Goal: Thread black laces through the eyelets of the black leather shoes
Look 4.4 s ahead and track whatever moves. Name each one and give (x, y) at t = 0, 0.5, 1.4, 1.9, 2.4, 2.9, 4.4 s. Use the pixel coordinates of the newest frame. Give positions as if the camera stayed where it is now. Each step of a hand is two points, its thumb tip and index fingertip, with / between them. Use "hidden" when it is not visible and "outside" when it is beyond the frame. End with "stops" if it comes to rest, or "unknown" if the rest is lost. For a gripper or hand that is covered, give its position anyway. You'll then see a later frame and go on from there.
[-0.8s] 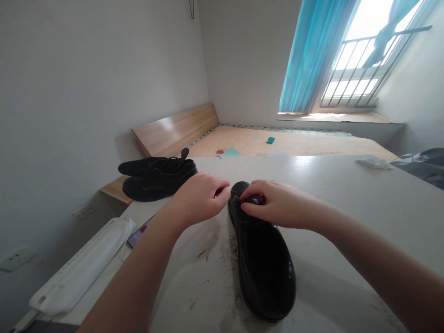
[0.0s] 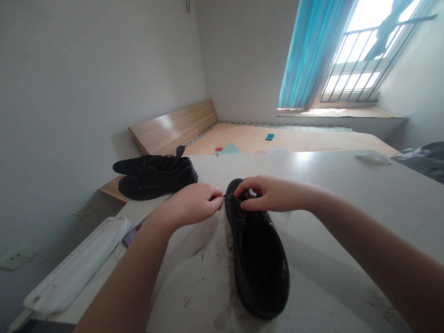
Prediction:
black shoelace: (230, 197) (232, 198) (230, 180) (259, 179) (287, 192) (323, 208) (272, 191)
left hand: (224, 201)/(216, 213) (230, 201)/(222, 214) (221, 188)/(228, 165) (219, 177)/(240, 167) (253, 209)/(264, 195) (246, 196)/(258, 178) (233, 175)/(242, 193)
right hand: (242, 206)/(235, 203) (241, 203)/(235, 203) (233, 183)/(239, 187) (282, 122)/(311, 138) unknown

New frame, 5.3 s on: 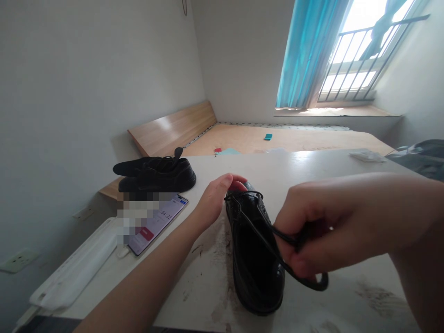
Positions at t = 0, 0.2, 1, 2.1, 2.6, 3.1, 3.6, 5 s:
black shoelace: (276, 242) (304, 216) hidden hidden hidden hidden (260, 146) (260, 175)
left hand: (231, 173)/(247, 182) (237, 178)/(254, 186) (255, 213)/(259, 196) unknown

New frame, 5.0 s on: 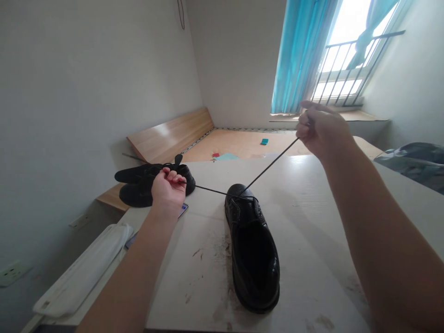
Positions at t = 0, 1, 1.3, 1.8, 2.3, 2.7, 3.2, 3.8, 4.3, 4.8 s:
black shoelace: (255, 179) (246, 198) (246, 198) (245, 198) (241, 199) (242, 199) (240, 198) (240, 197) (240, 198) (236, 192)
left hand: (169, 170)/(167, 171) (221, 188)/(218, 194) (231, 196)/(217, 206) (226, 203)/(215, 213) (228, 205)/(220, 217) (241, 206)/(224, 219) (221, 206)/(225, 203) (220, 214)/(224, 215) (231, 207)/(231, 211) (237, 183)/(235, 188)
right hand: (302, 114)/(300, 105) (263, 191)/(265, 193) (265, 207)/(269, 213) (262, 207)/(266, 211) (257, 200)/(252, 205) (263, 204)/(258, 204) (266, 207)/(260, 209) (261, 206)/(262, 211) (257, 201)/(255, 206) (233, 185)/(236, 188)

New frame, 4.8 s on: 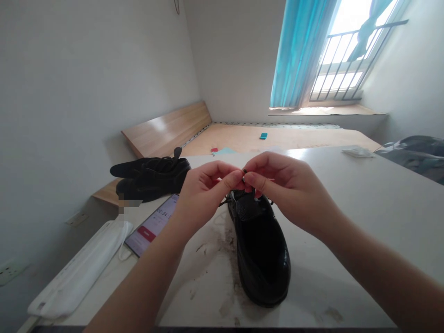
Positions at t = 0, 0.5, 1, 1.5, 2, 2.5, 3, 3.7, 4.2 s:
black shoelace: (244, 183) (244, 193) (251, 192) (259, 191) (258, 192) (265, 204) (251, 219) stops
left hand: (246, 173)/(243, 179) (247, 178)/(244, 182) (230, 175)/(232, 176) (241, 186)/(244, 182) (241, 182)/(245, 191) (245, 189)/(251, 186) (245, 189)/(250, 193) (248, 193)/(258, 190) (250, 186)/(248, 190)
right hand: (243, 175)/(245, 179) (243, 182)/(250, 186) (263, 166)/(267, 192) (266, 166)/(265, 181) (265, 171)/(267, 186) (287, 210)/(288, 232) (250, 260)/(255, 288) (259, 271)/(264, 299) (258, 273)/(258, 299)

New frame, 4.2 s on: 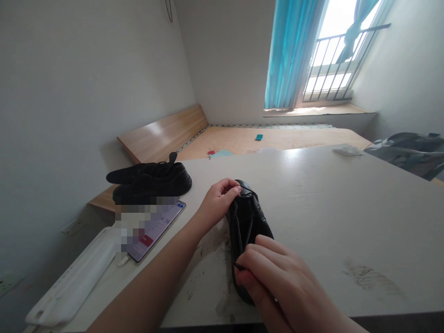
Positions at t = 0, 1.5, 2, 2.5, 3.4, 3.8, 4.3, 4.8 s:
black leather shoe: (249, 235) (253, 246) (253, 249) (252, 251) (250, 246) stops
black shoelace: (243, 220) (258, 249) (248, 186) (223, 164) (254, 175) (218, 192) (238, 197) (242, 199)

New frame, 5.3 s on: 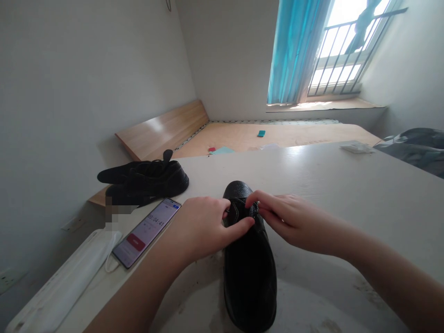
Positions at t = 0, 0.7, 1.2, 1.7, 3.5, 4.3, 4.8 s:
black leather shoe: (250, 257) (250, 258) (249, 261) hidden (252, 270) stops
black shoelace: (241, 203) (238, 202) (237, 202) (225, 217) hidden (245, 169) (239, 168)
left hand: (247, 214)/(221, 227) (223, 212)/(224, 221) (223, 220)/(224, 228) (181, 193)/(180, 201) (245, 246)/(254, 201) (237, 190)/(240, 175) (239, 185)/(238, 204)
right hand: (262, 213)/(249, 211) (259, 221)/(249, 218) (261, 220)/(250, 222) unknown

